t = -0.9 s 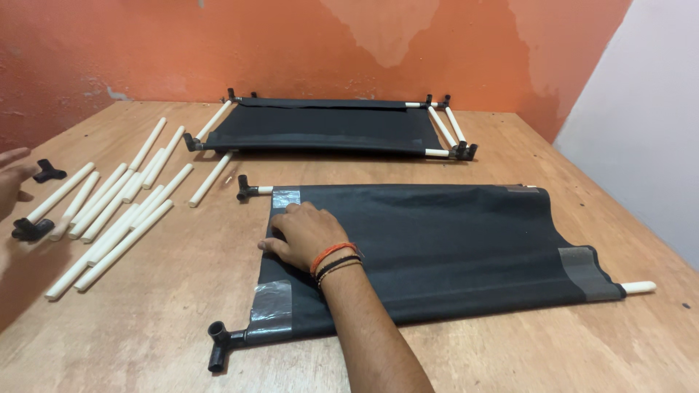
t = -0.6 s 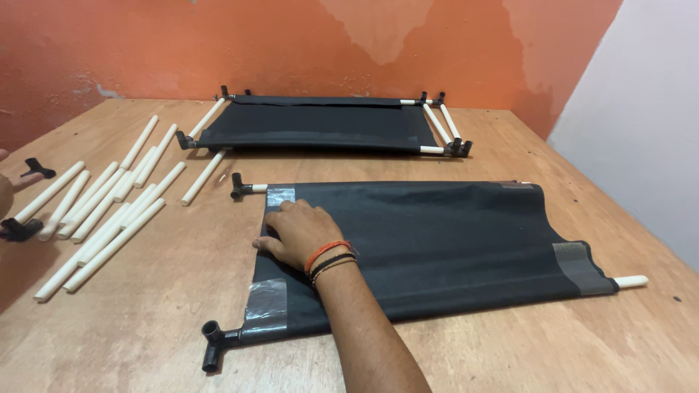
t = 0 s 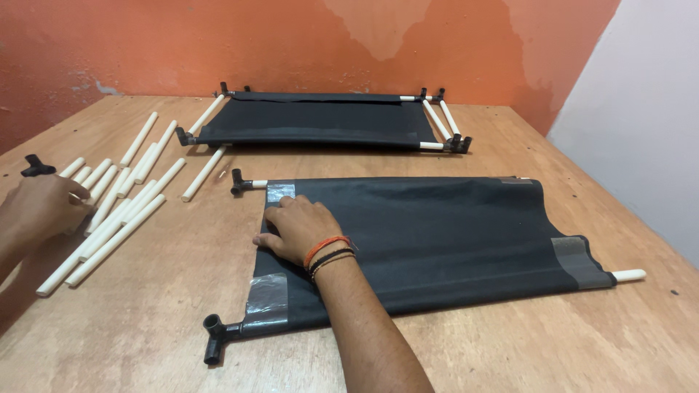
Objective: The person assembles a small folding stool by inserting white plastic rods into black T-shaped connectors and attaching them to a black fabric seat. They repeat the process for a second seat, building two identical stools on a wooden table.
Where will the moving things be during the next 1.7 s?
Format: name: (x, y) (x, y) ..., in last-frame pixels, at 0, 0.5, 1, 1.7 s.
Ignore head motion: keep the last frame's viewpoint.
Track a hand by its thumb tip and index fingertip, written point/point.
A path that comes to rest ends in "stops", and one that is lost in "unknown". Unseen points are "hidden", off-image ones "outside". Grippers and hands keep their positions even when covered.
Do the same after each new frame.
white plastic rod: (139, 139) (139, 139) (138, 139) (145, 170)
white plastic rod: (92, 199) (87, 206) (82, 206) (73, 205)
left hand: (87, 211)/(81, 194) (87, 200)/(71, 203) (125, 159)/(121, 159) (145, 229)/(164, 226)

